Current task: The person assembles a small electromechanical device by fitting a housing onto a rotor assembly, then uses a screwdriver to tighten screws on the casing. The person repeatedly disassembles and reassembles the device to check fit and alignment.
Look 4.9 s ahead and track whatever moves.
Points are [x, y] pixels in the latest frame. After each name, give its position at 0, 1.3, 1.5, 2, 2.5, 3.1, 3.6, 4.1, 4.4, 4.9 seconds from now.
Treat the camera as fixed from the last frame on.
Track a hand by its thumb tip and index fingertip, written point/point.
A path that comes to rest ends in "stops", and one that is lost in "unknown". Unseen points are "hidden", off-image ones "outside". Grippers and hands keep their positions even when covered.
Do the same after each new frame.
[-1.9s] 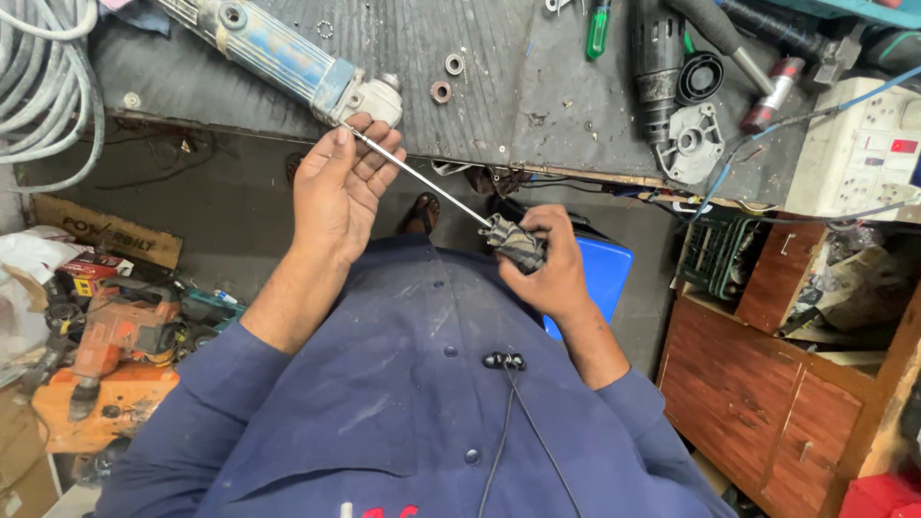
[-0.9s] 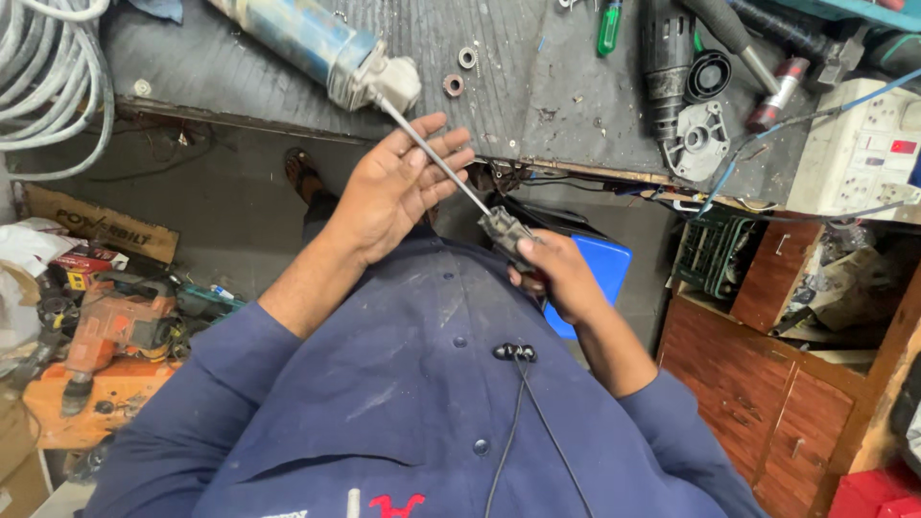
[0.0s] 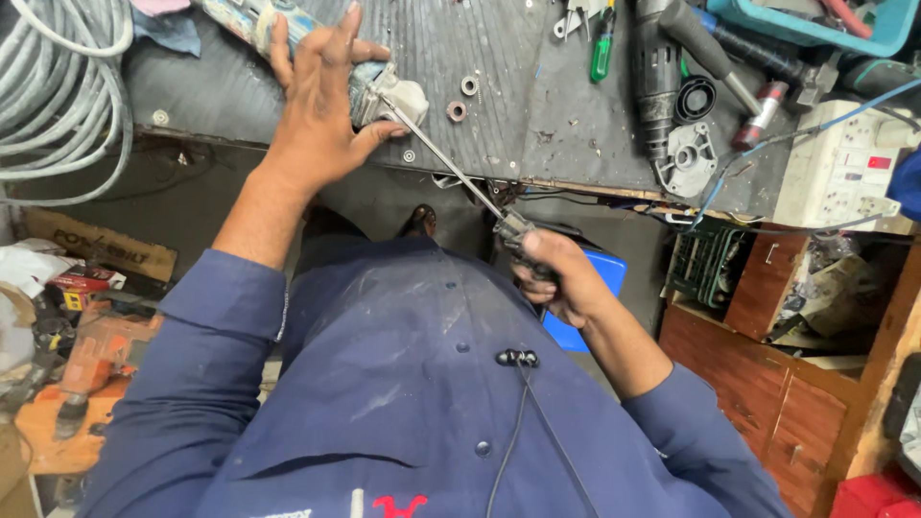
blue and grey angle grinder: [299, 37] [295, 29] [287, 25] [284, 26] [282, 18] [280, 14] [269, 28] [270, 26] [277, 47] [267, 60]
long screwdriver with tape-wrapped red handle: [469, 186] [481, 166] [467, 172] [469, 176] [462, 173] [466, 163] [467, 155] [475, 154] [541, 115] [532, 49]
left hand: [423, 126]/outside [419, 123]/outside [418, 123]/outside [417, 119]/outside [409, 118]/outside [396, 132]/outside [367, 123]/[339, 42] [358, 128]/[343, 38] [344, 115]/[343, 43] [323, 145]/[323, 57]
right hand: [517, 254]/[519, 230] [535, 226]/[555, 201] [511, 251]/[523, 214] [505, 252]/[514, 216] [498, 239]/[501, 209] [506, 227]/[519, 186] [501, 208]/[533, 177] [515, 201]/[534, 187] [568, 172]/[586, 149] [545, 134]/[589, 89]

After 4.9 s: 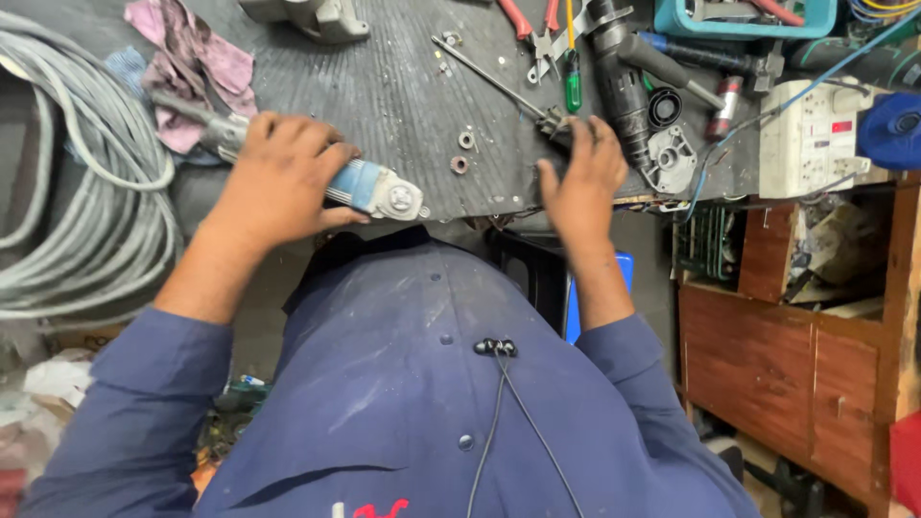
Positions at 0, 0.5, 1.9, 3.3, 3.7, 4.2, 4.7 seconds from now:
blue and grey angle grinder: [309, 165] [314, 128] [326, 116] [325, 125] [325, 127] [328, 124] [329, 119]
long screwdriver with tape-wrapped red handle: [518, 99] [584, 69] [487, 27] [507, 13] outside outside outside
left hand: [362, 221]/[352, 151] [380, 174]/[351, 97] [448, 118]/[451, 105] [444, 151]/[423, 113] [450, 158]/[420, 125] [450, 144]/[425, 120] [452, 147]/[433, 105]
right hand: [544, 167]/[574, 123] [589, 112]/[639, 83] outside outside/[523, 33] outside/[529, 34] outside/[514, 29] outside

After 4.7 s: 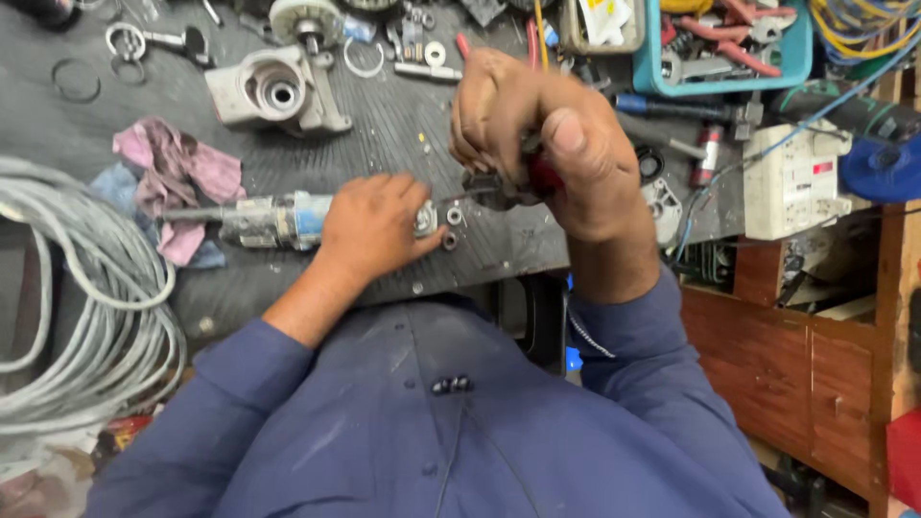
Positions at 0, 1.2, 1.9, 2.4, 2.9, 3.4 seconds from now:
blue and grey angle grinder: [319, 220] [324, 232] [330, 223] [322, 225] [333, 235] [333, 235]
long screwdriver with tape-wrapped red handle: [497, 187] [463, 163] [469, 190] [431, 193] [424, 157] [398, 142]
left hand: [443, 232]/[421, 195] [446, 211]/[450, 193] [443, 211]/[439, 181] [437, 215]/[433, 186] [456, 212]/[461, 181] [432, 197]/[434, 175]
right hand: [583, 116]/[544, 161] [453, 204]/[455, 184] [450, 207]/[449, 192] [444, 215]/[448, 200] [443, 212]/[441, 189] [431, 211]/[428, 195]

